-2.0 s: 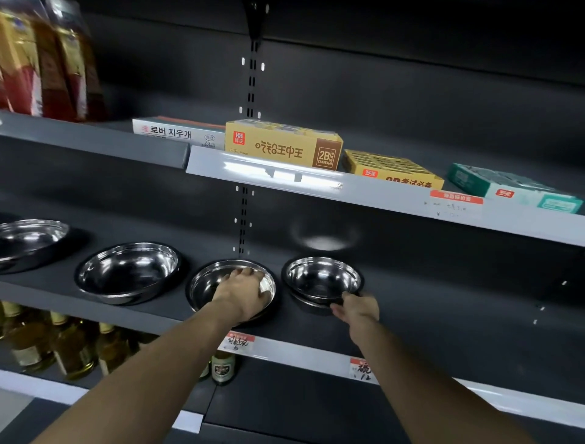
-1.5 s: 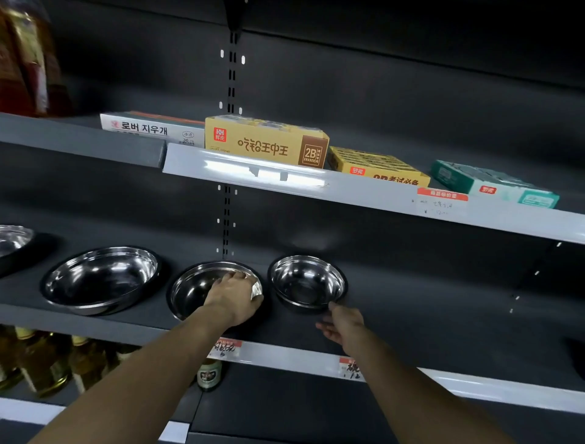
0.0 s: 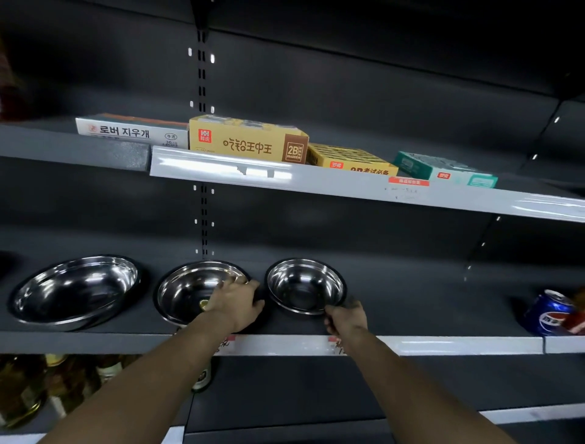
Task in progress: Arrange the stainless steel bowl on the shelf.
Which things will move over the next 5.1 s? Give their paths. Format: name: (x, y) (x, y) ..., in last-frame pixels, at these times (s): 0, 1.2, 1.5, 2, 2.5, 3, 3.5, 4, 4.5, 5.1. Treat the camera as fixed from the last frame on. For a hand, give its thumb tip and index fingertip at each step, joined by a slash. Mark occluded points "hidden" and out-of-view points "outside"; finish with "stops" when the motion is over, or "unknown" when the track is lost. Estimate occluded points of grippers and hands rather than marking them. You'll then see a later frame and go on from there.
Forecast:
stainless steel bowl: (305, 286) (316, 299) (321, 297) stops
stainless steel bowl: (75, 291) (75, 291) (75, 291) (75, 291) (75, 291) (75, 291) (75, 291) (79, 290) (91, 289) (88, 290)
left hand: (263, 299)/(257, 280) (267, 317)/(261, 292) (239, 315)/(231, 289) (145, 337)/(133, 309) (144, 315)/(149, 284) (133, 318)/(140, 285) (114, 317)/(121, 284) (27, 327)/(31, 293) outside outside
right hand: (328, 312)/(334, 304) (354, 312)/(367, 307) (314, 282)/(319, 280) (210, 319)/(228, 316) (214, 322)/(244, 303) (213, 323)/(237, 307) (220, 297)/(250, 309) (107, 298)/(125, 296) (71, 309)/(122, 295) (78, 316)/(117, 302)

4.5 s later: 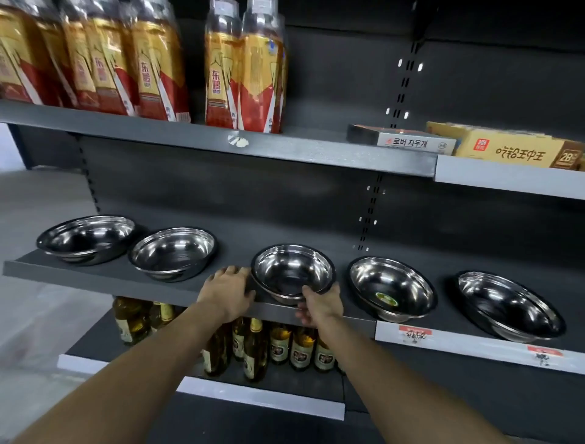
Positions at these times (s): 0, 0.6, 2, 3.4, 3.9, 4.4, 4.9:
left hand: (254, 290)/(250, 268) (234, 285)/(235, 261) (236, 289)/(237, 264) (126, 276)/(132, 254) (116, 261)/(131, 242) (125, 261)/(139, 242) (121, 262)/(136, 242)
right hand: (304, 288)/(328, 281) (306, 295)/(327, 287) (313, 280)/(337, 286) (175, 260)/(195, 270) (188, 267)/(196, 267) (192, 270)/(204, 263) (194, 271)/(202, 262)

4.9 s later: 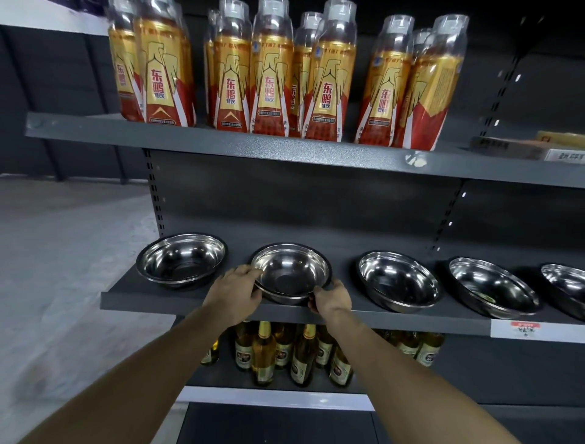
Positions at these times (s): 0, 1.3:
left hand: (260, 287)/(262, 264) (156, 282)/(152, 259)
right hand: (317, 287)/(321, 278) (199, 265)/(231, 256)

